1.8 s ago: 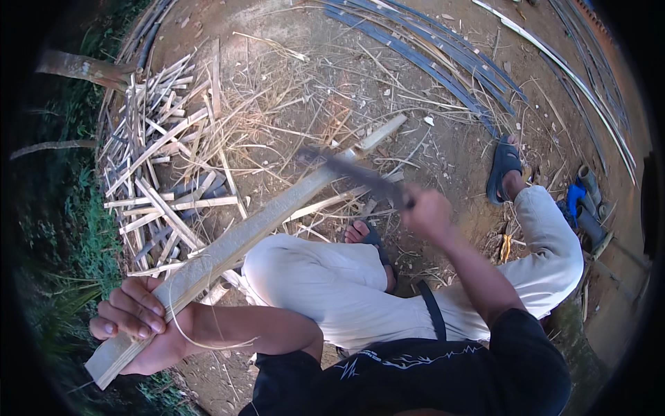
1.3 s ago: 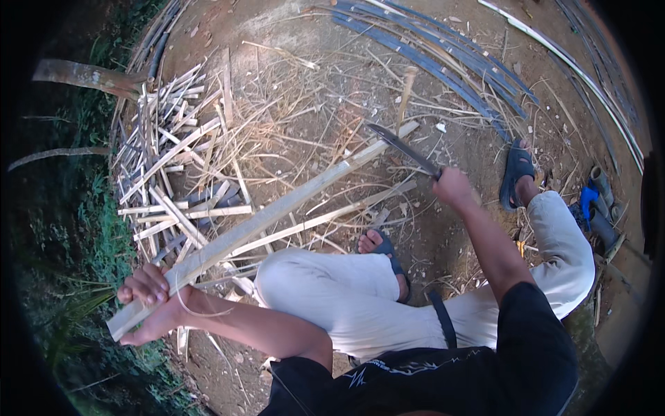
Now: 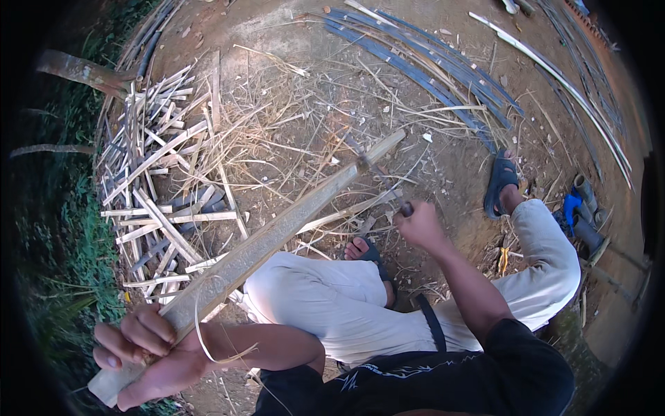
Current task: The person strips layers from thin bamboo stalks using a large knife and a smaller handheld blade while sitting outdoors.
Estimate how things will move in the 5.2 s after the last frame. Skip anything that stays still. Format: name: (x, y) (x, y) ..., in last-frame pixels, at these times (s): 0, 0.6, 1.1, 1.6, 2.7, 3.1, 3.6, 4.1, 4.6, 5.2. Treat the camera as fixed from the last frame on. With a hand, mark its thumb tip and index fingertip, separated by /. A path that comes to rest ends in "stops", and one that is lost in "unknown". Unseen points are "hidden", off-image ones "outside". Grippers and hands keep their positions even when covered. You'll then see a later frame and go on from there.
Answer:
long bamboo strip: (286, 225) (289, 220) (289, 212) (264, 259) (381, 170) (391, 194) (344, 168) (314, 215) (362, 221) (373, 214)
large knife with holes in the blade: (380, 178) (364, 185) (402, 160) (430, 203) (430, 203) (430, 203) (430, 203) (440, 196) (443, 189) (339, 292)
left hand: (127, 410)/(119, 361) (123, 409)/(114, 361) (111, 388)/(108, 346) (96, 346)/(102, 316) (373, 178)/(393, 206) (381, 187)/(406, 222) (359, 302)/(311, 280) (298, 266)/(281, 256) (345, 290)/(345, 285) (354, 307)/(349, 292)
right hand: (397, 221)/(404, 217) (407, 208)/(414, 205) (421, 193)/(429, 192) (418, 212)/(427, 182) (389, 109)/(373, 122) (400, 172)/(389, 182) (371, 111)/(368, 122) (440, 224)/(452, 217) (445, 220)/(457, 221) (405, 335)/(426, 308)

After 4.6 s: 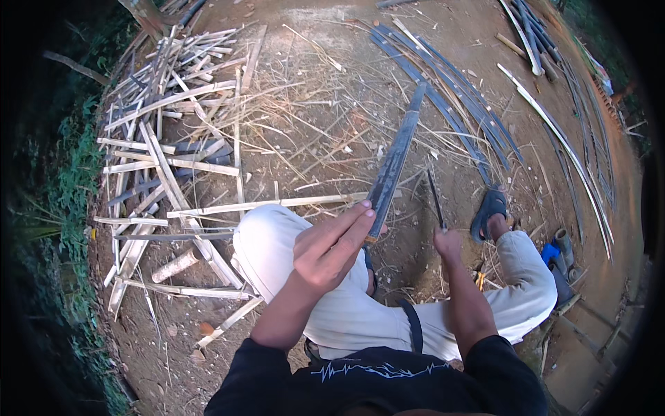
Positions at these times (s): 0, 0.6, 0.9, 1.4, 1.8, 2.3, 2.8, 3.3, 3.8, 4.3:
long bamboo strip: (397, 158) (396, 171) (399, 172) (403, 171) (411, 169) (414, 171) (410, 194) (384, 217) (380, 217) (357, 199)
large knife with holes in the blade: (436, 203) (339, 247) (342, 241) (358, 236) (376, 222) (387, 213) (423, 171) (388, 193) (416, 167) (373, 180)
left hand: (359, 228)/(370, 212) (354, 261)/(357, 240) (352, 264)/(359, 248) (361, 252)/(369, 243) (367, 254)/(379, 242) (372, 265)/(386, 255) (354, 283)/(371, 276) (328, 319)/(341, 311) (303, 341)/(307, 336) (255, 408)/(255, 368)
right hand: (434, 230)/(443, 235) (401, 298)/(427, 269) (404, 299)/(426, 270) (413, 274)/(427, 254) (426, 260)/(441, 240) (433, 245)/(445, 229) (444, 214)/(454, 209) (435, 208)/(444, 206) (433, 201)/(441, 198) (409, 210)/(419, 201)

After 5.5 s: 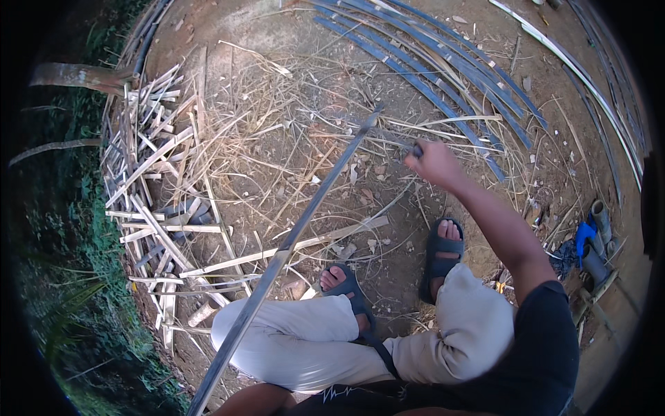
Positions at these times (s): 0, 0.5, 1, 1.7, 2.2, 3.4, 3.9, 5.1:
long bamboo strip: (294, 237) (285, 243) (271, 232) (265, 233) (266, 229) (268, 230) (263, 230) (206, 304)
large knife with holes in the blade: (384, 136) (373, 133) (351, 165) (377, 129) (354, 135) (370, 150) (342, 151) (204, 360)
right hand: (410, 159)/(419, 156) (403, 152)/(416, 148) (394, 196)/(400, 188) (393, 158)/(405, 151) (381, 161)/(391, 158) (384, 181)/(395, 172) (383, 170)/(393, 164) (326, 278)/(334, 256)

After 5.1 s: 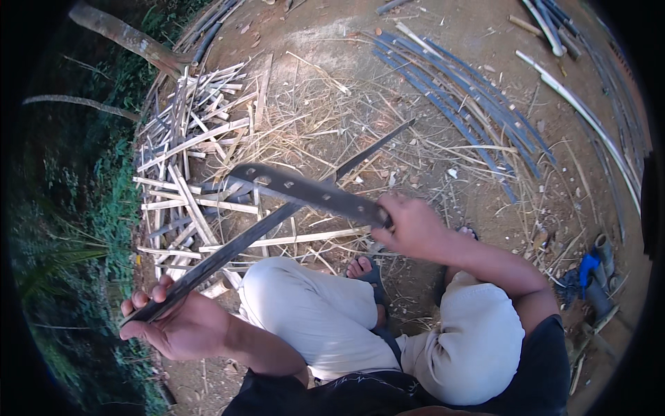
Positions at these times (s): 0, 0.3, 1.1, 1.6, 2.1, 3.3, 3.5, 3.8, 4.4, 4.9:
long bamboo strip: (279, 215) (278, 239) (321, 208) (318, 197) (319, 197) (255, 189) (240, 153) (263, 111) (355, 150) (372, 214)
large knife with holes in the blade: (320, 194) (309, 222) (414, 159) (426, 140) (422, 131) (451, 199) (453, 197) (453, 197) (453, 197) (456, 207)
left hand: (127, 338)/(127, 303) (142, 359)/(152, 335) (149, 371)/(165, 356) (132, 335)/(145, 323) (123, 327)/(139, 321) (43, 227)/(55, 235) (44, 106)/(46, 119) (83, 30)/(106, 26) (349, 128)/(363, 147) (359, 227)/(363, 257)
right hand: (379, 229)/(387, 212) (379, 244)/(391, 228) (432, 181)/(440, 178) (436, 157)/(443, 156) (435, 150)/(443, 151) (467, 222)/(477, 214) (442, 195)/(449, 169) (401, 217)/(401, 233) (367, 192)/(359, 204) (472, 247)/(481, 230)

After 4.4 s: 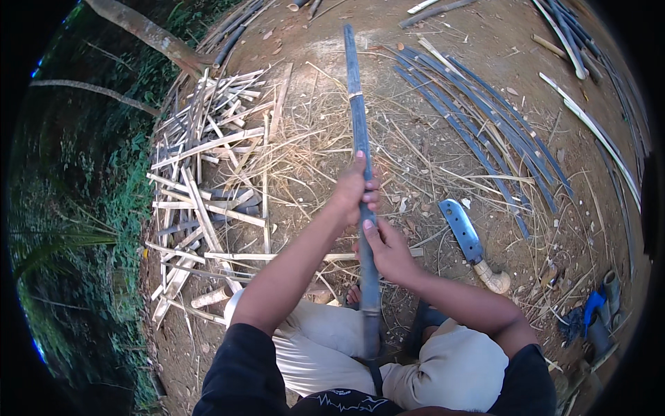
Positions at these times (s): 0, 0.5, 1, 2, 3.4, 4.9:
long bamboo strip: (365, 177) (375, 247) (383, 259) (379, 280) (371, 277) (384, 270)
large knife with holes in the blade: (467, 237) (467, 236) (472, 235) (401, 247) (398, 241) (382, 279)
left hand: (361, 152)/(374, 174) (360, 259)/(361, 289) (371, 259)/(384, 276) (358, 312)/(370, 338) (330, 335)/(332, 366) (348, 349)/(350, 362)
right hand: (373, 222)/(365, 232) (478, 280)/(489, 264) (469, 269)/(481, 263) (439, 277)/(443, 265) (439, 253)/(445, 242) (425, 283)/(432, 271)

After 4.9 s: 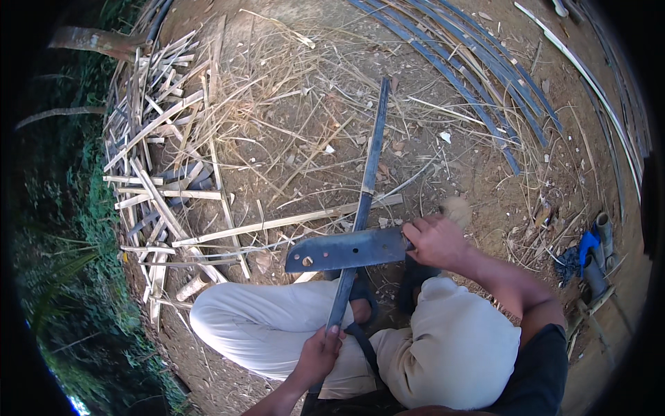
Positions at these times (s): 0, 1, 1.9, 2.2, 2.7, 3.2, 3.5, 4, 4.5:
long bamboo strip: (359, 229) (358, 233) (361, 221) (321, 227) (229, 114) (221, 126) (233, 195) (249, 181) (253, 186)
large knife with holes in the blade: (355, 250) (396, 88) (413, 109) (414, 166) (426, 179) (426, 179) (426, 179) (429, 171) (444, 169)
left hand: (335, 328)/(341, 339) (337, 328)/(337, 340) (335, 326)/(342, 341) (305, 318)/(315, 337) (244, 156)/(286, 155) (105, 208)/(147, 156) (53, 227)/(75, 182) (102, 235)/(125, 238) (95, 275)/(115, 225)
right hand: (409, 238)/(416, 224) (432, 110)/(432, 108) (435, 144)/(439, 142) (437, 200)/(444, 190) (395, 196)/(391, 200) (393, 204)/(397, 220) (397, 202)/(408, 201) (447, 205)/(460, 191) (456, 209)/(465, 196)

